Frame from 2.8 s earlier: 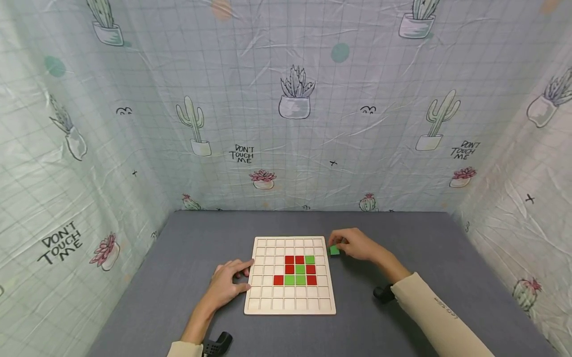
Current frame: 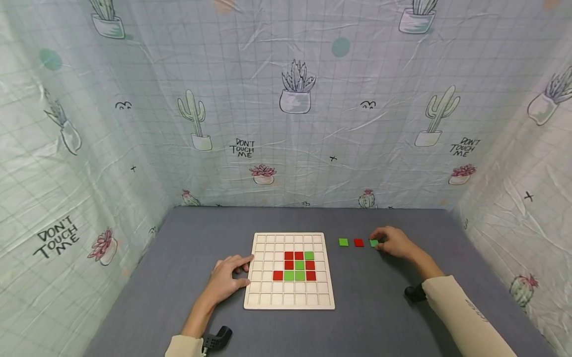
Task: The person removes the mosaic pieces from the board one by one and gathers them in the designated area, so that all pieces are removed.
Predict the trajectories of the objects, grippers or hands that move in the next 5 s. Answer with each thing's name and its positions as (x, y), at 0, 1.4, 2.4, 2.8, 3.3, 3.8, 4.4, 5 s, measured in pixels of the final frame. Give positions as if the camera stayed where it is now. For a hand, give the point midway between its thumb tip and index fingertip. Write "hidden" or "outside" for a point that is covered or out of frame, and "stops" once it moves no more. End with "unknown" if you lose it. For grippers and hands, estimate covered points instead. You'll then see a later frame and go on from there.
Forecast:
right hand: (372, 245) (344, 245) (295, 257) (285, 263) (278, 270) (276, 273) (274, 277) (275, 279)

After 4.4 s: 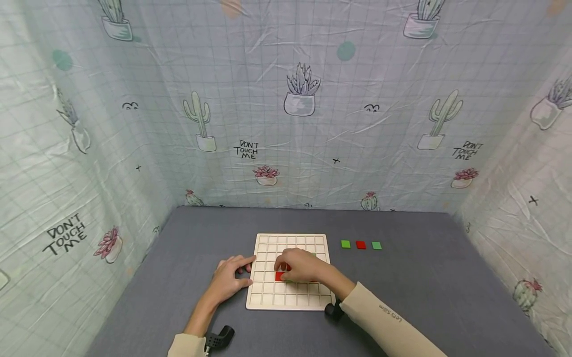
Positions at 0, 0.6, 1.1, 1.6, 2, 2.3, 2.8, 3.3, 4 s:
red square mosaic tile: (280, 277) (280, 277) (280, 277) (280, 276) (280, 276) (282, 274) (293, 267) (312, 260) (333, 254)
right hand: (276, 277) (277, 279) (277, 278) (277, 274) (276, 274) (279, 272) (291, 263) (308, 257) (331, 252)

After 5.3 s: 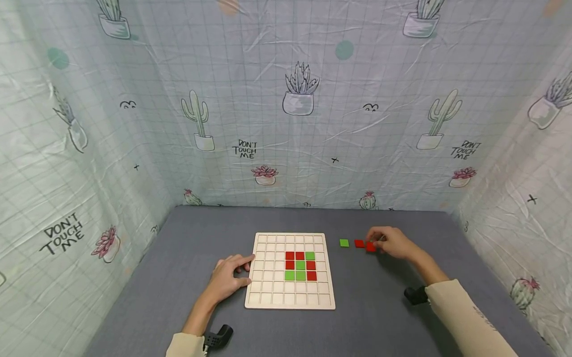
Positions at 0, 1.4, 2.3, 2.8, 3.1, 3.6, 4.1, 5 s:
red square mosaic tile: (371, 246) (390, 242) stops
right hand: (370, 244) (389, 245) (388, 246) (386, 245) (379, 242) (355, 241) (329, 244) (292, 250)

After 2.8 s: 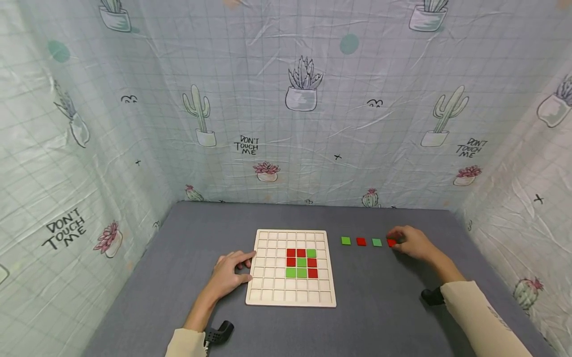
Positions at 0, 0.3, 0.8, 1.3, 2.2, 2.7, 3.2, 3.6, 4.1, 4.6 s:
right hand: (389, 244) (382, 240) (357, 239) (331, 242) (294, 248) (288, 253) stops

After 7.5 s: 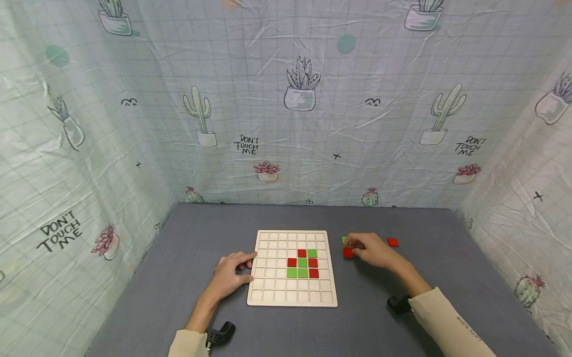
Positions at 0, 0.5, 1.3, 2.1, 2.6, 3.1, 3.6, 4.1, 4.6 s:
right hand: (347, 250) (349, 250) (347, 255) (347, 254) (347, 254) (343, 249) (319, 248) (301, 253) (290, 257)

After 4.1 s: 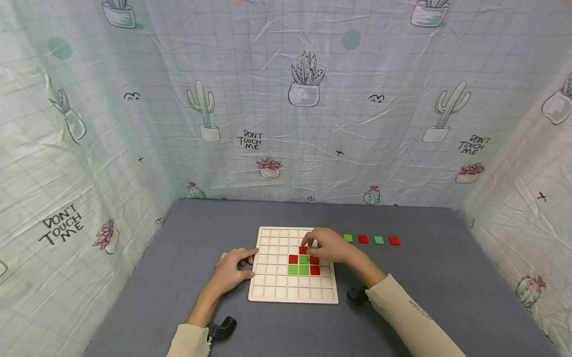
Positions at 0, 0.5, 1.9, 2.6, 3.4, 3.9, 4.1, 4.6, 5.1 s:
red square mosaic tile: (293, 259) (293, 259) (292, 260) (293, 259) (293, 259) (296, 258) (300, 256) (314, 251) (326, 246)
right hand: (303, 250) (292, 253) (287, 262) (287, 260) (290, 257) (293, 255) (296, 253) (310, 248) (322, 244)

